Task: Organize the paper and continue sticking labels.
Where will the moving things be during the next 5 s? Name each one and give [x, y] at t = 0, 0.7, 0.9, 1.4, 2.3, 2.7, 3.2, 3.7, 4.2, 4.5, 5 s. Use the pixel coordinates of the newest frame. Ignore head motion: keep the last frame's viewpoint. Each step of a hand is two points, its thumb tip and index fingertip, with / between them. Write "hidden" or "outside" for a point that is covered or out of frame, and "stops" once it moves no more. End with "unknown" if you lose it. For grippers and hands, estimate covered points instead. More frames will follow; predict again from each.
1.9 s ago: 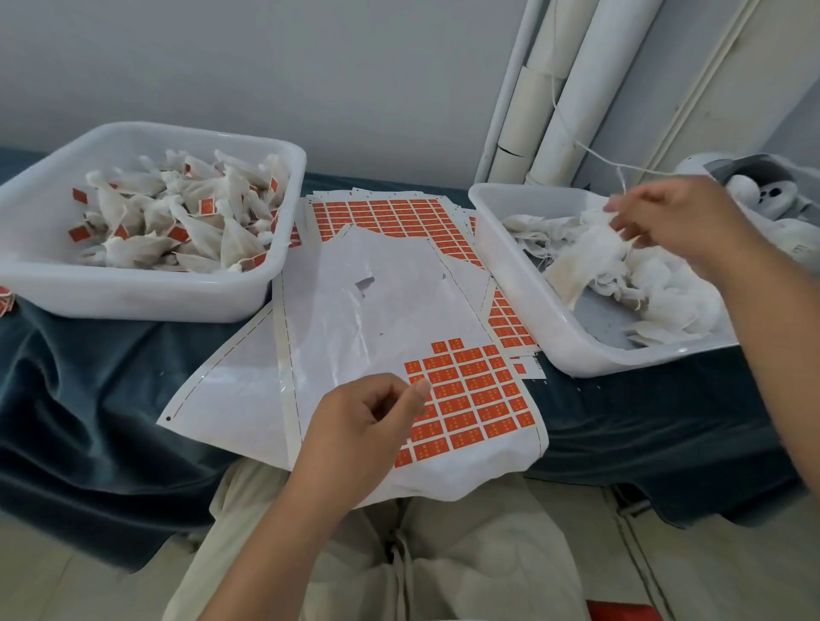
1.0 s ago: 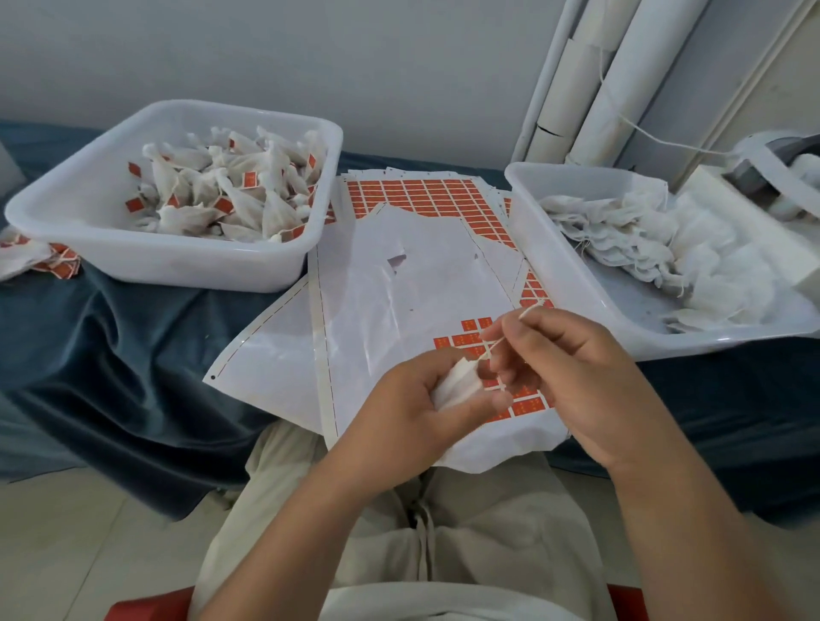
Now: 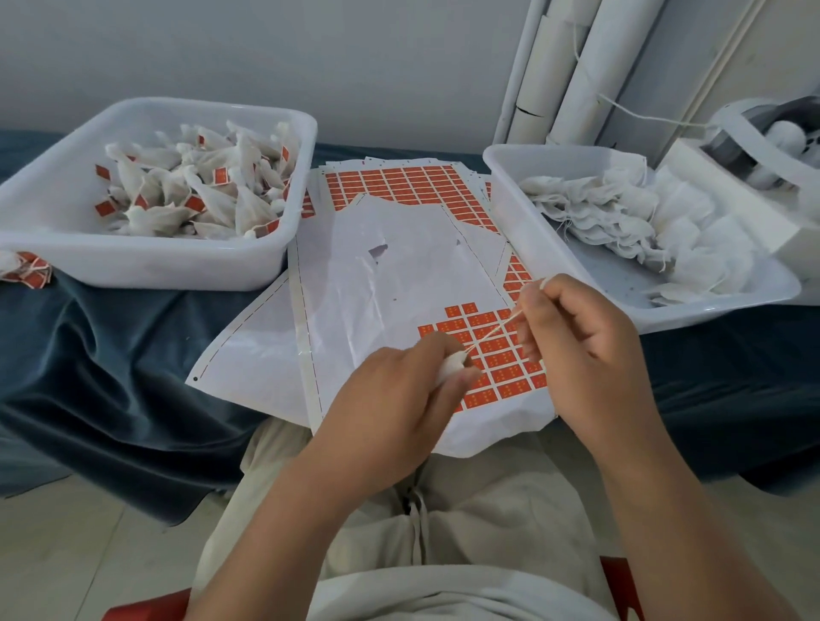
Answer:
white tea bag with string: [450, 371] [428, 413] [420, 393] [420, 367] [419, 417] [404, 399] [392, 405] [395, 407] [393, 405] [394, 409] [421, 386]
left hand: [479, 371]/[465, 379] [464, 377]/[468, 400] [441, 342]/[472, 344] [428, 319]/[454, 331] [453, 371]/[439, 421] [428, 337]/[430, 389] [432, 346]/[424, 388] [435, 349]/[423, 385] [431, 343]/[423, 380] [432, 347]/[427, 387] [453, 357]/[445, 343]
right hand: [533, 287]/[526, 329] [490, 302]/[464, 316] [466, 317]/[442, 326] [452, 337]/[458, 333] [449, 353]/[437, 360] [455, 350]/[446, 363] [452, 359]/[427, 375] [454, 358]/[450, 356] [462, 341]/[456, 347] [455, 357]/[445, 357] [452, 361]/[442, 361]

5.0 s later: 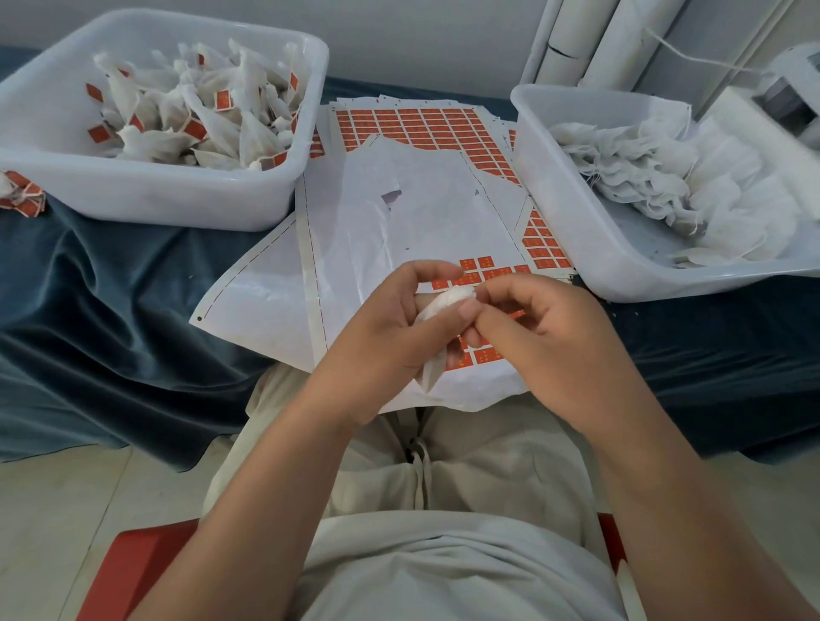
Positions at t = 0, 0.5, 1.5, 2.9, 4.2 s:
white tea bag with string: [436, 335] [412, 338] [488, 330] [509, 453] hidden
small orange label sticker: hidden hidden hidden [402, 268] [461, 297]
left hand: [472, 306]/[463, 292] [427, 263]/[443, 301] [445, 311]/[437, 285] [375, 260]/[394, 277] [439, 304]/[437, 339]
right hand: [470, 311]/[460, 309] [489, 305]/[476, 311] [531, 270]/[532, 276] [494, 483]/[475, 468] [469, 304]/[458, 319]

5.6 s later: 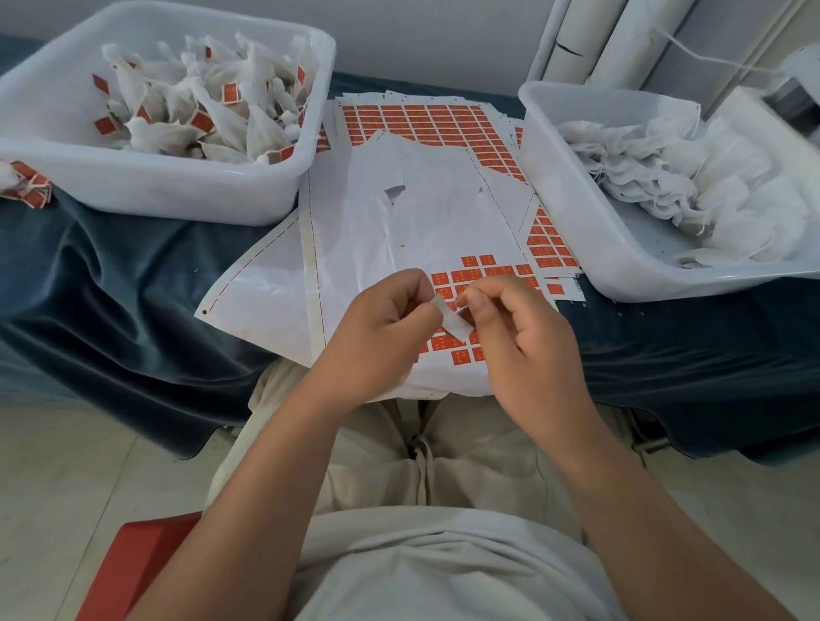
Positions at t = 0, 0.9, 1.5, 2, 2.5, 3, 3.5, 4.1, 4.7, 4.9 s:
white tea bag with string: hidden hidden [427, 333] [428, 334] [432, 355] [420, 355] [409, 370] [403, 380] [411, 377] [411, 376]
small orange label sticker: [452, 320] [439, 314] [455, 313] [444, 314] [468, 315] [462, 312] [470, 316] [475, 325] [465, 288] [464, 289]
left hand: [430, 310]/[421, 329] [435, 276]/[434, 318] [435, 279]/[441, 313] [423, 285]/[428, 308] [448, 292]/[452, 317] [428, 279]/[465, 268] [456, 287]/[471, 273] [466, 309]/[476, 278] [448, 282]/[429, 230] [465, 286]/[462, 292]
right hand: [478, 291]/[463, 302] [465, 298]/[442, 316] [480, 284]/[467, 299] [481, 291]/[474, 297] [486, 286]/[475, 291] [483, 284]/[467, 295] [491, 277]/[465, 280] [484, 282]/[462, 294] [468, 288]/[445, 322] [470, 292]/[451, 326]

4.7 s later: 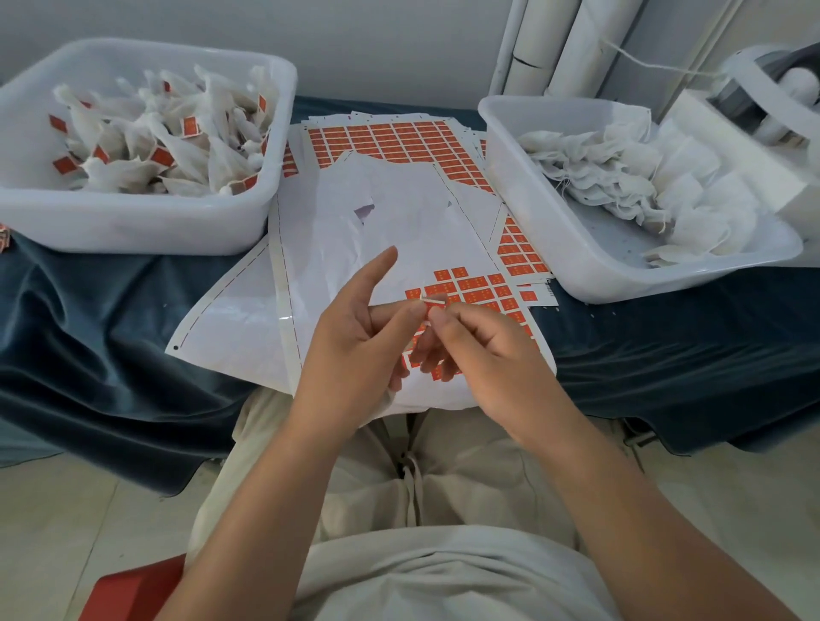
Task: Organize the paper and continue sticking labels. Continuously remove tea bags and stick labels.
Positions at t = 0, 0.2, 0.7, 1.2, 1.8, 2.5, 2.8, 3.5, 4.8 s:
white tea bag with string: [384, 399] [385, 398] [331, 288] [175, 109] [167, 107] stops
white tea bag with string: hidden hidden hidden hidden hidden [666, 246] [609, 169] [432, 335] [428, 299]
small orange label sticker: [433, 305] [433, 306] [348, 206] [147, 69] hidden hidden hidden hidden hidden
left hand: [416, 301]/[394, 250] [432, 304]/[432, 309] [336, 198]/[347, 207] [146, 66]/[145, 92] [296, 178]/[303, 195] [409, 295]/[414, 312] [424, 301]/[430, 319] [440, 299]/[460, 300] [450, 297]/[436, 254]
right hand: [436, 305]/[416, 341] [438, 309]/[423, 344] [432, 319]/[423, 360] [430, 333]/[424, 362] [514, 262]/[508, 265] [652, 201]/[660, 210] [646, 141]/[629, 121] [448, 298]/[442, 290] [461, 279]/[441, 283]

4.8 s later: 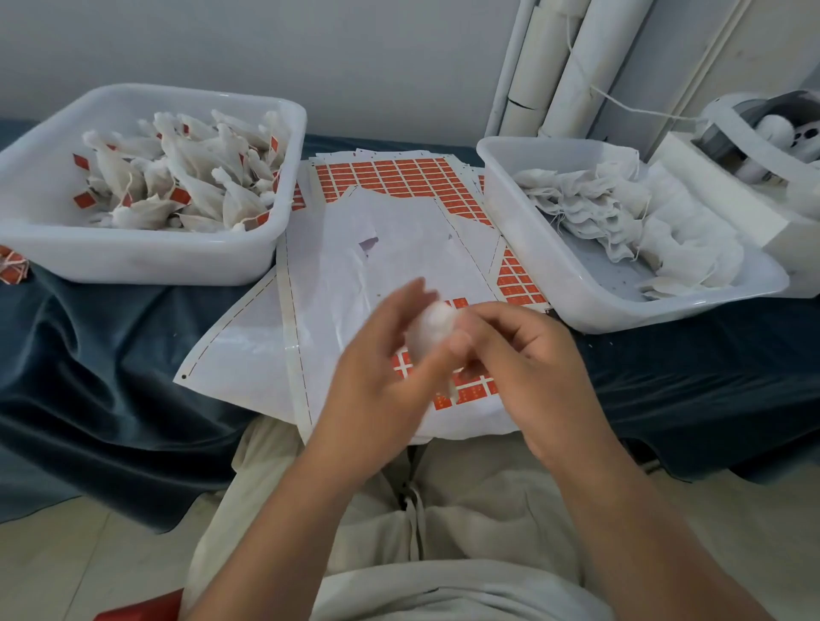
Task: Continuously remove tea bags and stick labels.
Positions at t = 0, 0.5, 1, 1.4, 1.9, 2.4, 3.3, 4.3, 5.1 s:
white tea bag with string: [432, 334] [416, 363] [402, 349] [406, 379] [429, 359] [436, 402] [441, 378] [401, 425] [389, 414]
left hand: [453, 333]/[439, 290] [404, 307]/[448, 317] [443, 334]/[438, 365] [415, 309]/[414, 370] [444, 348]/[441, 391] [450, 369]/[468, 360] [440, 379]/[424, 407] [440, 367]/[463, 403] [432, 350]/[453, 393]
right hand: [463, 314]/[444, 319] [444, 336]/[436, 334] [443, 354]/[475, 390] [467, 330]/[505, 359] [504, 290]/[504, 331] [464, 325]/[445, 339] [447, 380]/[457, 384] [460, 362]/[454, 382] [447, 362]/[438, 368]

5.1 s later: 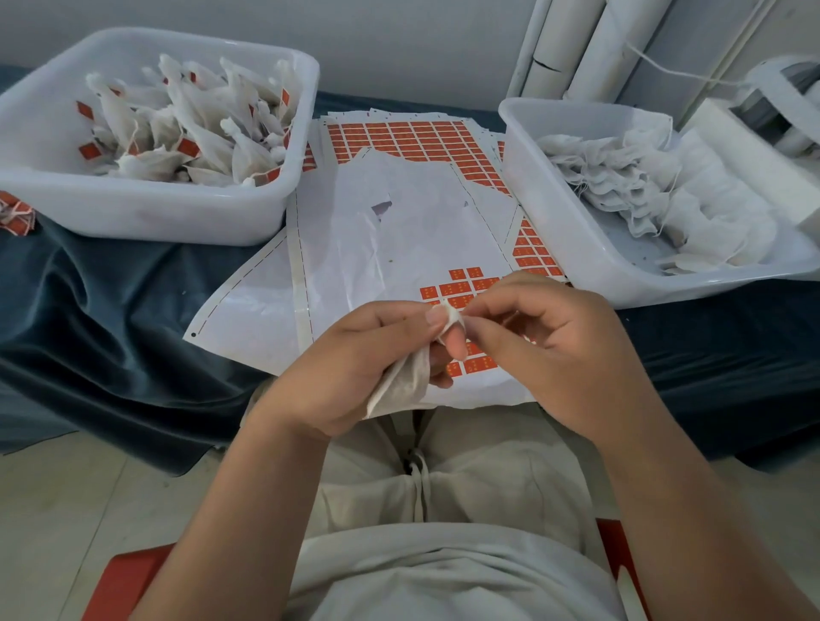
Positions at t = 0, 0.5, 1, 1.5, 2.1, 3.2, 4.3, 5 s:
white tea bag with string: [404, 375] [407, 379] [402, 394] [401, 383] [400, 366] [425, 346] [528, 362] [491, 398]
left hand: [451, 312]/[473, 355] [451, 316]/[475, 363] [457, 344]/[456, 379] [459, 321]/[453, 362] [447, 305]/[459, 347] [453, 294]/[463, 302] [456, 388]/[464, 336] [460, 330]/[457, 313]
right hand: [465, 326]/[456, 331] [473, 330]/[460, 347] [472, 349]/[460, 380] [464, 339]/[469, 337] [483, 313]/[477, 321] [499, 332]/[499, 334] [558, 288]/[564, 302] [471, 307]/[457, 315]

